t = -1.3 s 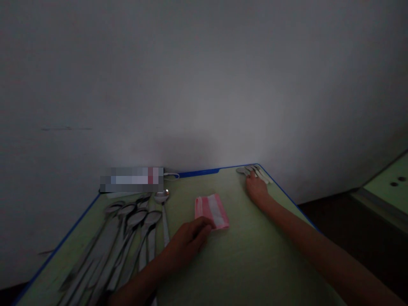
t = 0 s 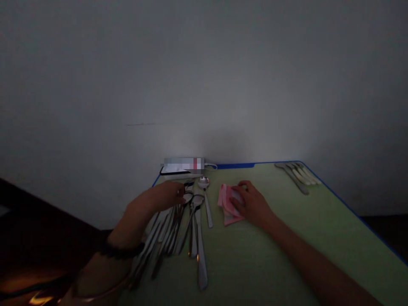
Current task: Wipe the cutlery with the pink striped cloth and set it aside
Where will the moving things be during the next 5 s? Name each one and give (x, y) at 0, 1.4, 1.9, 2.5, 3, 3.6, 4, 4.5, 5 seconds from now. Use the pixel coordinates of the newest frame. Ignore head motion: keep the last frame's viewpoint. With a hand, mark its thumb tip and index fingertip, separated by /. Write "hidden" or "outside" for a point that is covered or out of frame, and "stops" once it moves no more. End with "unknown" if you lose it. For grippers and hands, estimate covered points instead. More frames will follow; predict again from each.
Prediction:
pink striped cloth: (229, 204) (227, 199) (227, 199) (226, 199) (226, 199) (227, 199) (236, 187) (261, 179) (260, 178)
round steel spoon: hidden hidden hidden hidden (161, 205) (163, 198) (208, 187) (235, 203) (233, 198)
left hand: (182, 199)/(180, 198) (179, 207)/(176, 209) (161, 203)/(168, 201) (164, 202)/(173, 198) (170, 209)/(167, 210) (173, 190)/(170, 201) (215, 189)/(214, 199) (238, 200)/(242, 207) (237, 201)/(238, 197)
right hand: (235, 201)/(233, 190) (233, 194)/(231, 186) (233, 194)/(231, 186) (233, 195)/(231, 185) (233, 195)/(230, 186) (233, 195)/(230, 186) (242, 187)/(239, 185) (262, 178)/(260, 178) (260, 177)/(256, 176)

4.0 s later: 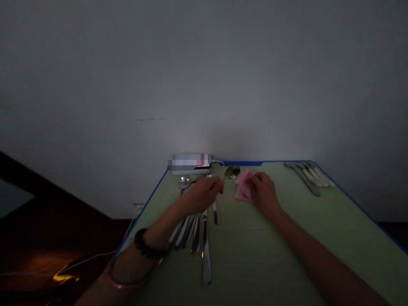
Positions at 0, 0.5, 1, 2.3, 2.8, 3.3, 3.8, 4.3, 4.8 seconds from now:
pink striped cloth: (244, 185) (269, 178) (268, 178) (254, 183) (262, 182) (255, 189) (251, 187) (262, 182) (261, 185)
round steel spoon: (217, 184) (244, 202) (241, 196) (243, 197) (249, 201) (251, 203) (247, 204) (256, 204) (256, 205)
left hand: (224, 186)/(222, 196) (246, 198)/(250, 206) (245, 200)/(246, 196) (246, 202)/(250, 205) (251, 207)/(254, 213) (252, 209)/(256, 220) (250, 216)/(253, 217) (253, 216)/(253, 227) (253, 216)/(253, 226)
right hand: (250, 185)/(247, 183) (272, 178)/(269, 177) (269, 176)/(265, 175) (273, 177)/(268, 170) (270, 178)/(263, 175) (263, 183)/(257, 183) (259, 183)/(252, 189) (264, 185)/(265, 178) (268, 180)/(260, 188)

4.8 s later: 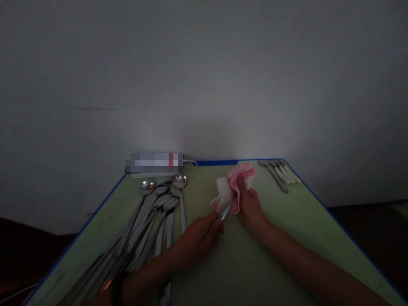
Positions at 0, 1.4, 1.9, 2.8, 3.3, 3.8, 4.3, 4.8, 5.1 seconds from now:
pink striped cloth: (233, 188) (222, 190) (215, 197) (232, 186) (235, 184) (233, 183) (239, 181) stops
round steel spoon: (226, 211) (220, 208) (216, 203) (221, 207) (225, 209) (225, 206) (225, 209) (230, 206) (228, 206)
left hand: (221, 224)/(222, 234) (221, 217)/(220, 231) (221, 214)/(220, 235) (220, 217)/(226, 223) (223, 218)/(227, 224) (223, 215)/(226, 221) (223, 218)/(229, 224) (225, 223)/(228, 233) (223, 219)/(222, 233)
right hand: (240, 182)/(232, 190) (228, 187)/(226, 200) (217, 199)/(220, 206) (231, 186)/(230, 181) (239, 177)/(234, 190) (233, 180)/(231, 181) (244, 172)/(235, 177) (244, 172)/(237, 175) (240, 175)/(235, 176)

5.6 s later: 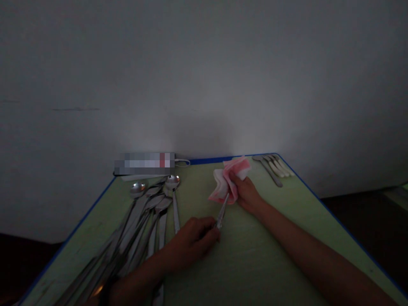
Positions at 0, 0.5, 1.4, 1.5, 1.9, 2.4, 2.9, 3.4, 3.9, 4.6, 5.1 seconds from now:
pink striped cloth: (229, 179) (221, 188) (211, 192) (211, 191) (210, 194) (210, 192) (210, 193) (209, 194) (211, 193) (227, 183) (233, 182)
round steel spoon: (224, 207) (220, 204) (214, 201) (213, 201) (212, 201) (212, 202) (212, 202) (212, 203) (212, 203) (214, 205) (216, 200)
left hand: (219, 231)/(212, 248) (219, 222)/(214, 241) (214, 213)/(213, 236) (212, 211)/(213, 237) (213, 211)/(212, 236) (208, 209)/(210, 240) (213, 212)/(206, 239) (215, 217)/(211, 235) (215, 214)/(210, 234) (215, 218)/(220, 225) (213, 213)/(219, 221)
right hand: (232, 174)/(229, 176) (223, 184)/(220, 197) (210, 196)/(209, 202) (208, 198)/(208, 201) (207, 202)/(207, 199) (208, 202)/(207, 199) (209, 199)/(209, 203) (210, 197)/(212, 207) (214, 191)/(214, 203) (225, 182)/(224, 183) (248, 164)/(231, 168)

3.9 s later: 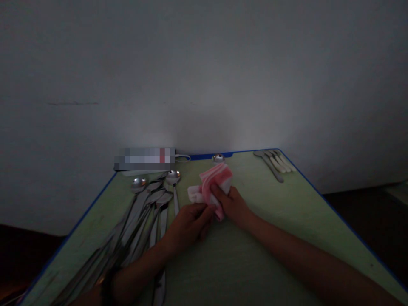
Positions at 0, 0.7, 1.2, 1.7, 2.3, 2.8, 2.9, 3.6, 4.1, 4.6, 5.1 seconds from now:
pink striped cloth: (211, 189) (227, 179) (233, 177) (227, 176) (232, 176) (222, 184) (222, 184) (223, 184) (223, 180) (221, 184) (223, 181)
round steel spoon: (212, 198) (214, 200) (216, 195) (210, 190) (215, 193) (214, 202) stops
left hand: (215, 209)/(210, 228) (215, 213)/(220, 220) (212, 208)/(219, 216) (208, 203)/(215, 210) (212, 207)/(217, 215) (214, 211)/(217, 219) stops
right hand: (213, 186)/(214, 198) (225, 177)/(224, 178) (249, 159)/(231, 164) (236, 166)/(231, 163) (242, 163)/(231, 159) (225, 183)/(224, 178) (225, 183)/(224, 177) (225, 179)/(224, 175) (231, 167)/(224, 173) (224, 179)/(224, 172) (232, 171)/(227, 181)

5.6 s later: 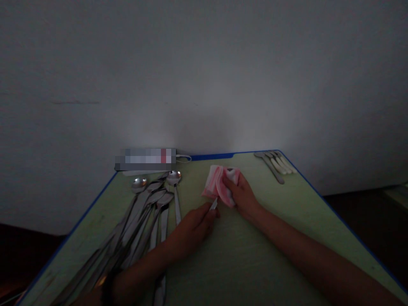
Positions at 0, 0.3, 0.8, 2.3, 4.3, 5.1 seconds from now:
pink striped cloth: (220, 184) (228, 179) (218, 185) (218, 185) (208, 182) (226, 169)
round steel spoon: (215, 202) (217, 198) (214, 194) (270, 160) (268, 166) (268, 166)
round steel spoon: (127, 215) (127, 215) (127, 215) (127, 215) (117, 221) (197, 224)
left hand: (215, 212)/(217, 221) (214, 209)/(216, 220) (210, 207)/(211, 221) (218, 225)/(223, 225) (130, 210)/(121, 214) (203, 210)/(202, 218)
right hand: (227, 177)/(225, 173) (236, 171)/(231, 178) (236, 184)/(231, 178) (267, 161)/(268, 161) (208, 191)/(210, 183) (232, 171)/(227, 172)

